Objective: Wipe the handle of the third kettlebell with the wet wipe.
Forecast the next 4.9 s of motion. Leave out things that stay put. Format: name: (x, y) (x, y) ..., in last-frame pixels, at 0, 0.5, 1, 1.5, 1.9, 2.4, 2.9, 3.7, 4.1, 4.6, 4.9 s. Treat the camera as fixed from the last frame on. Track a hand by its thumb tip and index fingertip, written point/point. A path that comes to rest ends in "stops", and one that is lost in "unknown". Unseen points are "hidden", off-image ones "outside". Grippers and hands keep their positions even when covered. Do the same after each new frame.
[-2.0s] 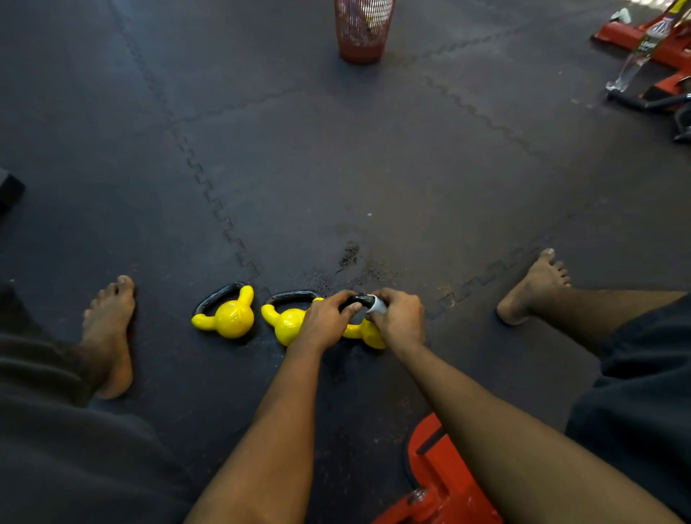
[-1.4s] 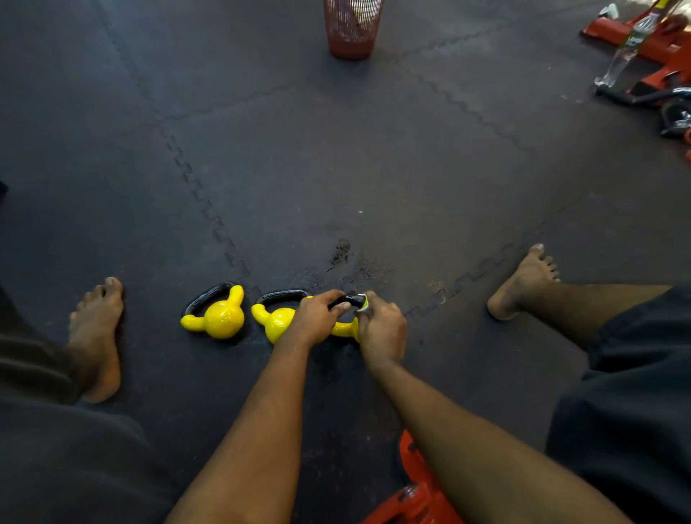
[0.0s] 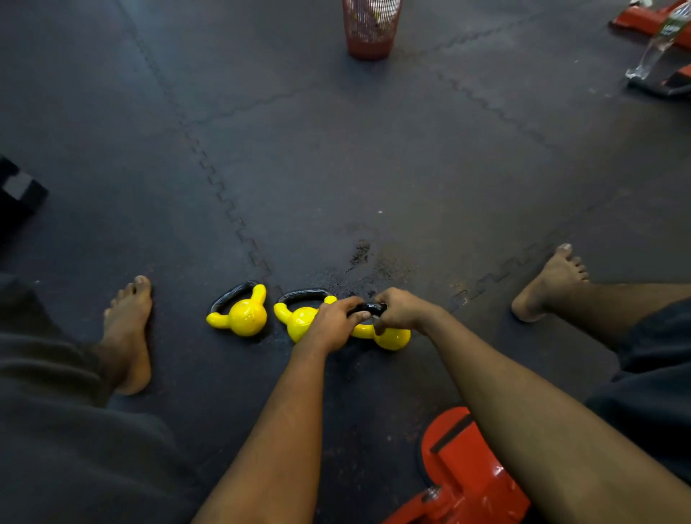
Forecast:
yellow kettlebell with black handle: (381, 330) (380, 328) (376, 319) (379, 320) (377, 319) (390, 324) (397, 325) (393, 323) (398, 325) (398, 325) (387, 332)
white wet wipe: hidden (387, 308) (390, 300) (394, 314) (392, 311) (407, 304) (417, 318) (401, 298) (413, 312) (403, 304) (408, 316)
left hand: (366, 312)/(366, 307) (366, 309)/(365, 303) (366, 305)/(363, 296) (357, 307)/(361, 295) (352, 313)/(359, 294) (370, 312)/(378, 302) (385, 309)/(391, 299) (376, 309)/(383, 294) (377, 311)/(382, 296) stops
right hand: (378, 332)/(381, 321) (375, 326)/(380, 316) (388, 328)/(397, 297) (391, 363)/(391, 310) (392, 336)/(391, 305) (406, 301)/(401, 298) (414, 308)/(408, 305) (410, 308)/(400, 290) (407, 315)/(406, 306) (410, 304)/(409, 301) (401, 323)/(398, 310)

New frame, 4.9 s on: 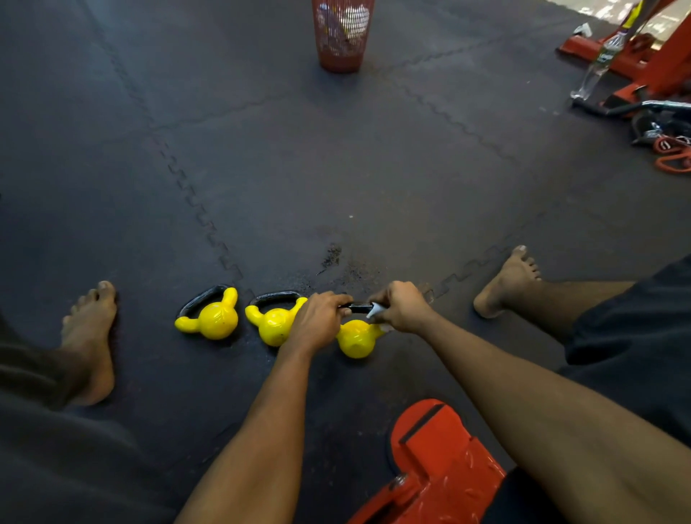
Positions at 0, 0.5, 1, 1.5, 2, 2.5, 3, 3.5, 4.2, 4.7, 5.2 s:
white wet wipe: (377, 313) (372, 304) (378, 307) (376, 316) (378, 303) (385, 326) (377, 314) (395, 327) (385, 303) (378, 305) (378, 308)
left hand: (347, 309)/(351, 298) (349, 304)/(352, 293) (349, 306)/(350, 294) (341, 312)/(344, 299) (326, 318)/(340, 294) (333, 324)/(349, 310) (342, 322)/(342, 303) (349, 324)/(357, 305) stops
right hand: (370, 320)/(367, 308) (378, 310)/(374, 310) (375, 311)/(375, 306) (370, 323)/(362, 312) (374, 309)/(370, 290) (377, 335)/(380, 324) (381, 319)/(376, 318) (386, 337)/(381, 327) (390, 322)/(392, 287) (386, 308)/(382, 294) (383, 313)/(374, 310)

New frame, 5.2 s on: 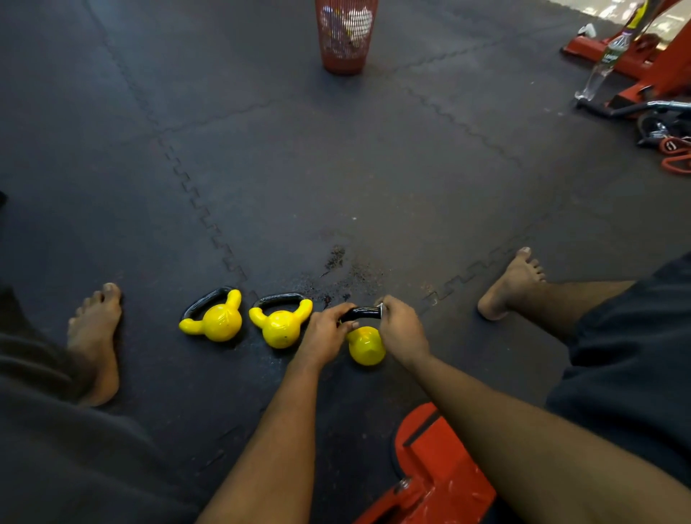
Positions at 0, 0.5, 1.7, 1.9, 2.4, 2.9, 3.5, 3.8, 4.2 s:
white wet wipe: (382, 310) (385, 325) hidden hidden hidden hidden (382, 317) (379, 313) (390, 326)
right hand: (386, 315)/(378, 313) (384, 319)/(384, 333) (378, 308)/(373, 310) (379, 325)/(375, 296) (378, 305)/(378, 313) (376, 329)/(381, 307) (379, 333)/(383, 308) (381, 319)/(384, 294) (377, 328)/(379, 325)

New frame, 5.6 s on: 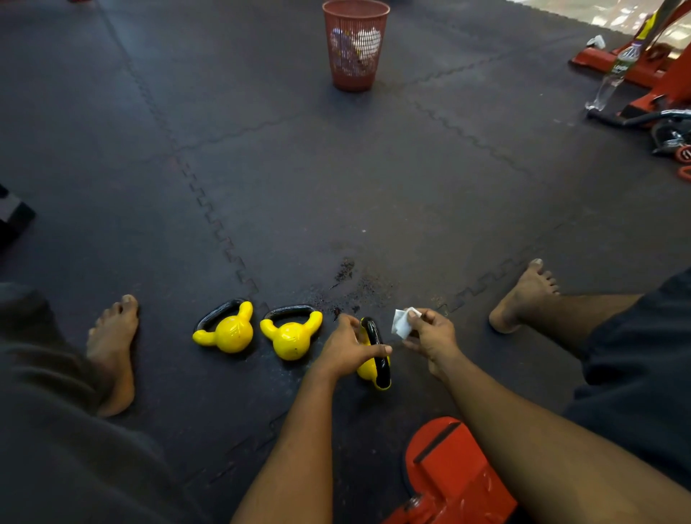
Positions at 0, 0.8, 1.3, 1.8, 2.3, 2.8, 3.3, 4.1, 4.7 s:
yellow kettlebell with black handle: (374, 357) (361, 349) (357, 353) (359, 351) (360, 349) (361, 351) (364, 357) (364, 353) (362, 352)
white wet wipe: (404, 322) (378, 320) (379, 335) (372, 330) (375, 324) (373, 324) (390, 345) (388, 337) (385, 330)
left hand: (390, 350)/(363, 330) (360, 320)/(357, 334) (348, 320)/(343, 339) (346, 315)/(347, 335) (347, 316)/(344, 328) (356, 312)/(351, 327) (363, 321)/(357, 335) (360, 315)/(355, 330) (354, 313)/(351, 328)
right hand: (409, 314)/(406, 315) (380, 325)/(371, 314) (374, 338)/(366, 329) (376, 332)/(369, 314) (369, 330)/(369, 320) (370, 328)/(371, 316) (375, 344)/(377, 343) (373, 342)/(376, 340) (381, 346)/(377, 338)

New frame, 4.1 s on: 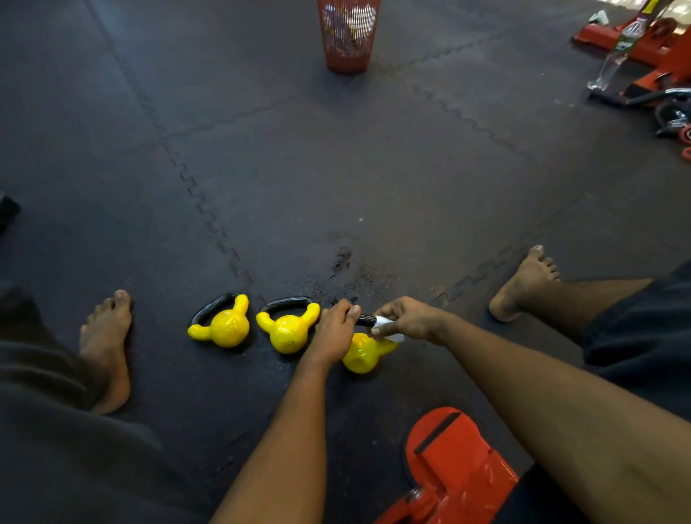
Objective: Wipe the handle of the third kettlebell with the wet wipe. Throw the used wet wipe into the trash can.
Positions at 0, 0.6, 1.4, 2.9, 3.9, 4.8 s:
yellow kettlebell with black handle: (363, 345) (361, 344) (358, 339) (358, 323) (354, 315) (354, 315)
white wet wipe: (387, 328) (384, 321) (377, 313) (376, 293) (310, 212) outside
left hand: (358, 306)/(353, 322) (352, 305)/(349, 320) (345, 301)/(344, 317) (340, 298)/(340, 277) (301, 205)/(300, 207) outside
right hand: (372, 334)/(374, 332) (379, 338)/(376, 330) (376, 319)/(375, 318) (379, 296)/(377, 292) (312, 204)/(312, 205) outside

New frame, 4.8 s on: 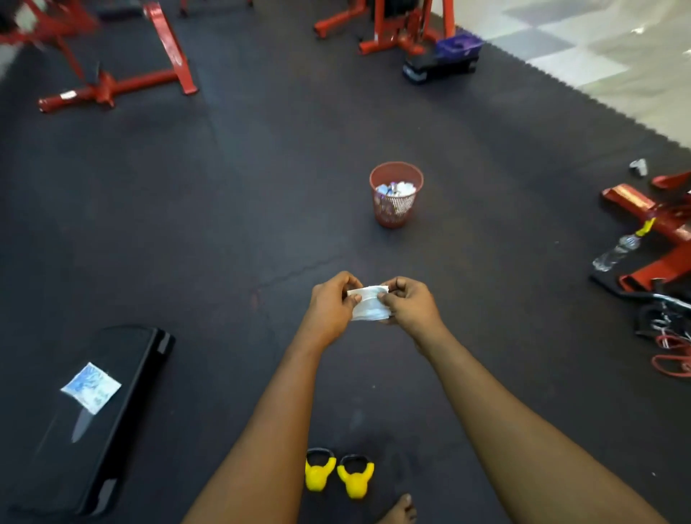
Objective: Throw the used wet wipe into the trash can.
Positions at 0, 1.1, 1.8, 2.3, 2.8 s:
white wet wipe: (369, 303) (474, 140) (475, 72) (419, 86) (402, 131)
left hand: (355, 296)/(359, 293) (460, 127)/(465, 123) (462, 69)/(466, 65) (406, 86)/(409, 81) (396, 132)/(395, 131)
right hand: (381, 298)/(379, 297) (491, 137)/(488, 135) (486, 70)/(484, 71) (428, 83)/(425, 82) (411, 130)/(409, 131)

